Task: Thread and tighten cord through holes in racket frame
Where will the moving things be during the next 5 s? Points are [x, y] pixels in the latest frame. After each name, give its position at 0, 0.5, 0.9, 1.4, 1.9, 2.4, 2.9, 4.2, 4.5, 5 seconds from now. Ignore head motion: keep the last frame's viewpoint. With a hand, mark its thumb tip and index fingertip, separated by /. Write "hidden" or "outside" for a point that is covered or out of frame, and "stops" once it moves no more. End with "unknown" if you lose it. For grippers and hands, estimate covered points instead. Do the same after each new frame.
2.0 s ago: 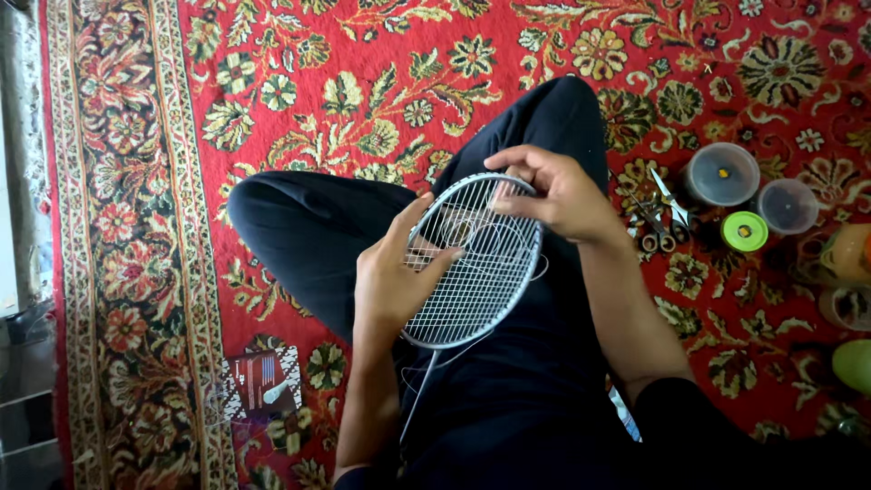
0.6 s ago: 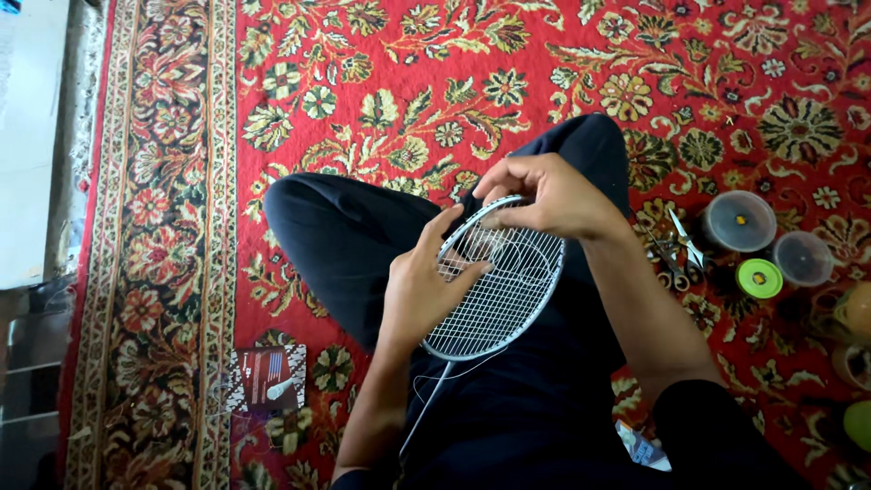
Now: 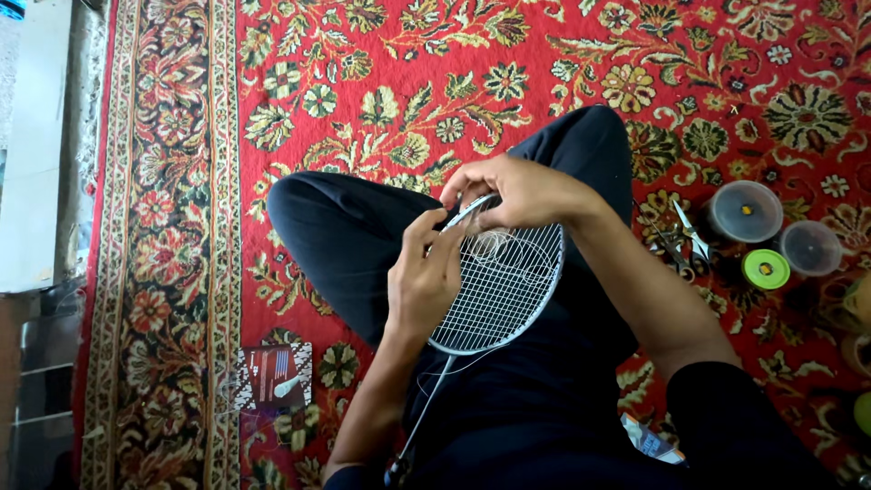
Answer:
white badminton racket: [493, 276] [491, 270] [493, 274] [493, 276] [492, 276] [494, 276] [492, 274] [406, 249] [438, 256] [445, 259]
thin white racket string: [498, 249] [473, 258] [462, 269] [459, 273] [456, 274] [461, 276] [456, 273] [517, 271] [537, 284] [539, 285]
left hand: [455, 235]/[461, 229] [447, 267]/[441, 238] [438, 268]/[443, 243] [437, 271]/[457, 252] [436, 273]/[457, 254] [438, 272]/[461, 257] [438, 275]/[459, 258] [363, 176]/[353, 199] [394, 176]/[381, 198] [400, 177]/[389, 200]
right hand: [467, 233]/[439, 205] [480, 272]/[473, 271] [460, 254]/[464, 259] [456, 256]/[460, 264] [451, 257]/[457, 262] [456, 260]/[464, 266] [449, 258]/[462, 250] [645, 209]/[637, 190] [526, 271]/[529, 270] [532, 277]/[534, 276]

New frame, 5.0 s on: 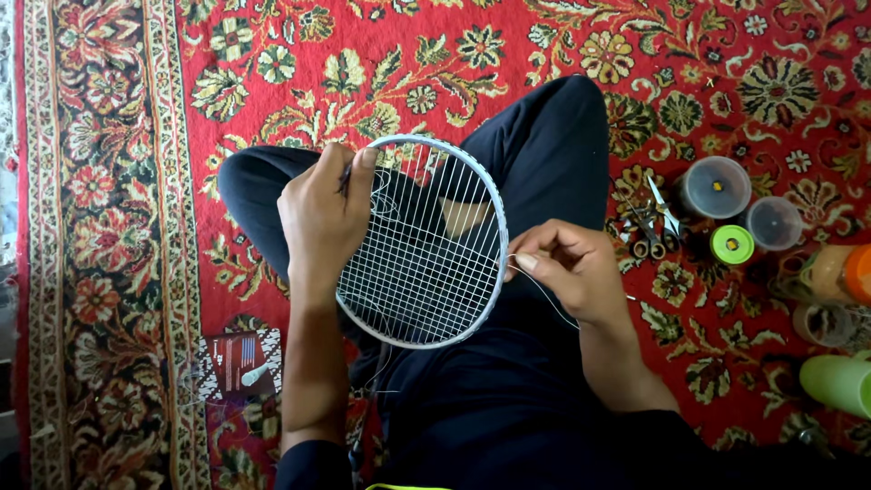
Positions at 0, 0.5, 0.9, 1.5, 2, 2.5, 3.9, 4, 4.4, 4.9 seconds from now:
white badminton racket: [421, 242] [421, 243] [425, 240] [432, 240] [435, 240] [449, 255] [453, 240] [453, 240] [454, 241] [459, 247]
thin white racket string: [521, 269] [522, 271] [523, 266] [528, 263] [520, 254] [522, 245] [510, 267] [515, 267] [514, 243] [525, 262]
left hand: [369, 151]/[357, 177] [371, 154]/[355, 178] [376, 156]/[359, 179] [388, 159]/[365, 184] [400, 166]/[371, 184] [435, 201]/[409, 203] [423, 170]/[410, 174] [425, 171]/[414, 175] [431, 189]/[428, 175] [428, 192]/[428, 173]
right hand: [515, 261]/[516, 259] [516, 261]/[519, 262] [513, 259]/[513, 257] [522, 254]/[520, 259] [511, 251]/[518, 232] [526, 246]/[528, 231] [524, 251]/[517, 214] [525, 251]/[514, 213] [512, 233]/[525, 194] [522, 246]/[518, 194]

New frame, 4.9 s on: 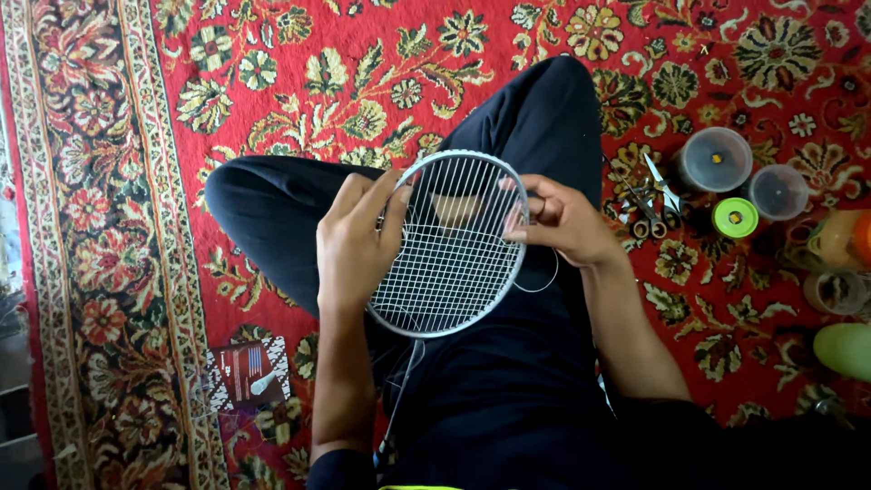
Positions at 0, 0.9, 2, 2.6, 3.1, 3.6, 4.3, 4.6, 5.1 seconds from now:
white badminton racket: [445, 244] [454, 246] [456, 260] [455, 266] [457, 269] [455, 272] [448, 274] [451, 271] [457, 259]
thin white racket string: [516, 253] [510, 246] [494, 247] [477, 247] [474, 254] [465, 254] [454, 254] [458, 249] [462, 236]
left hand: [406, 190]/[406, 172] [422, 198]/[416, 179] [426, 212]/[423, 186] [430, 219]/[428, 195] [428, 224]/[425, 202] [442, 236]/[424, 203] [423, 240]/[422, 208] [422, 237]/[419, 204] [437, 203]/[432, 202]
right hand: [511, 237]/[504, 184] [504, 233]/[502, 187] [505, 215]/[497, 156] [490, 211]/[487, 159] [490, 215]/[483, 163] [483, 210]/[478, 161] [467, 206]/[458, 164] [464, 205]/[446, 168] [452, 200]/[431, 156]

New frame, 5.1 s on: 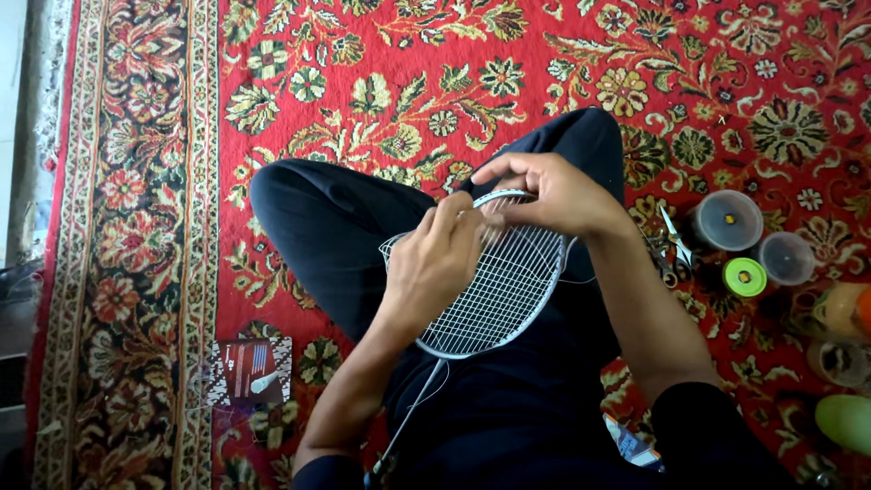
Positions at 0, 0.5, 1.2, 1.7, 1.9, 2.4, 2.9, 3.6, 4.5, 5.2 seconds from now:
thin white racket string: [497, 255] [497, 256] [493, 252] [473, 257] [472, 256] [447, 262] [449, 265] [448, 264] [457, 248] [457, 249]
left hand: [480, 219]/[474, 218] [462, 241]/[469, 222] [455, 236]/[458, 229] [457, 258]/[459, 233] [447, 248]/[457, 236] [423, 247]/[444, 239] [433, 253]/[451, 236] [436, 260]/[455, 240] [445, 241]/[449, 238] [448, 245]/[452, 239]
right hand: [489, 221]/[474, 179] [487, 223]/[459, 182] [478, 235]/[444, 188] [475, 234]/[438, 186] [472, 237]/[432, 196] [465, 259]/[457, 252] [460, 249]/[465, 259] [461, 252]/[465, 260] [462, 237]/[469, 251] [461, 242]/[465, 252]

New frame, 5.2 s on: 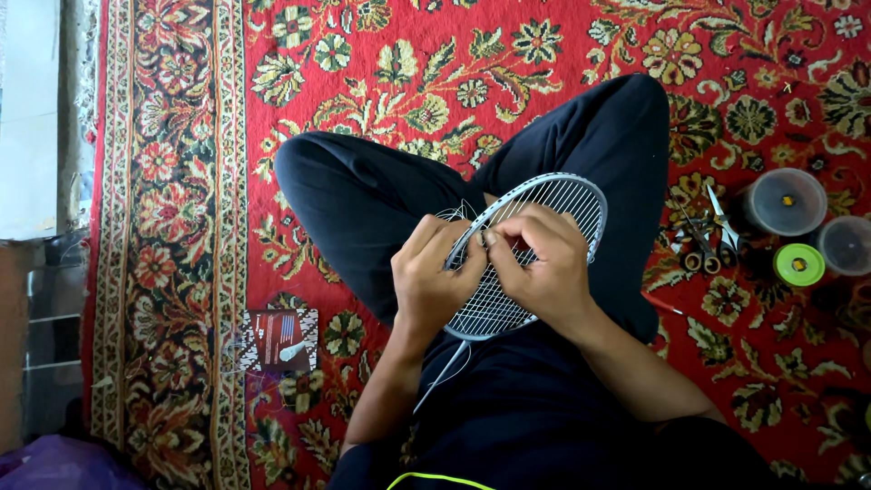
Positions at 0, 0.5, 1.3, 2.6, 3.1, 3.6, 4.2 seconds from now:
white badminton racket: [520, 257] [519, 257] [523, 257] [527, 255] [526, 255] [530, 258] [474, 259]
thin white racket string: [483, 237] [480, 236] [472, 222] [477, 220] [476, 220] [463, 219] [475, 269]
left hand: [474, 232]/[478, 226] [474, 236]/[479, 228] [476, 238]/[481, 229] [478, 237]/[483, 231] [477, 238]/[483, 232] [481, 243]/[490, 242] [470, 163]/[476, 165]
right hand: [487, 229]/[492, 240] [486, 234]/[486, 240] [490, 226]/[493, 229] [497, 229]/[500, 244] [498, 230]/[500, 246] [492, 234]/[508, 208] [585, 238]/[563, 248]

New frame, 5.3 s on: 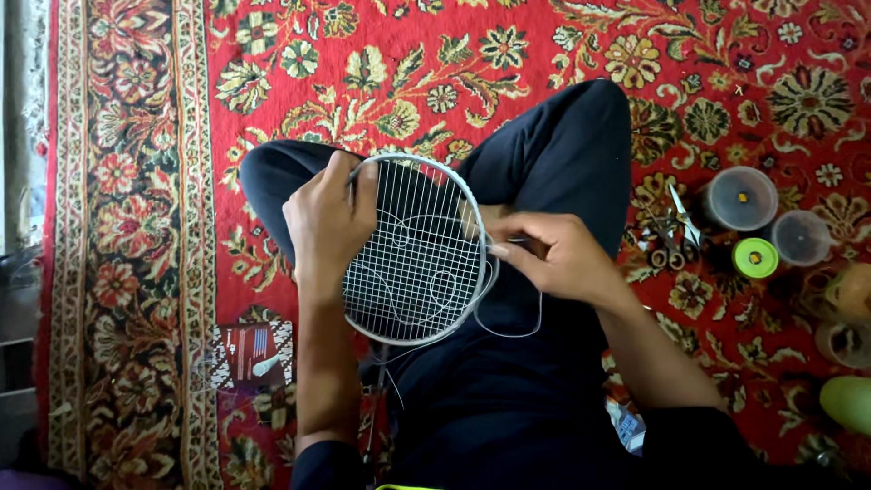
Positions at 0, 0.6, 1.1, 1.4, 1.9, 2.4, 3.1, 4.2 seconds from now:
white badminton racket: [410, 250] [344, 243] [396, 249] [354, 238] [405, 240] [371, 231] [385, 230] [384, 227]
thin white racket string: [487, 265] [474, 199] [475, 249] [500, 186] [499, 218] [553, 152] [513, 191] [513, 186]
left hand: [375, 168]/[361, 177] [279, 165]/[276, 178] [356, 167]/[342, 181] [300, 160]/[290, 175] [370, 156]/[354, 170] [320, 150]/[317, 169] [348, 149]/[335, 163] [337, 161]/[332, 170]
right hand: [493, 251]/[485, 233] [653, 123]/[651, 131] [485, 263]/[482, 222] [600, 144]/[612, 168] [485, 252]/[486, 227] [616, 118]/[645, 163] [582, 159]/[599, 189] [580, 159]/[613, 187]

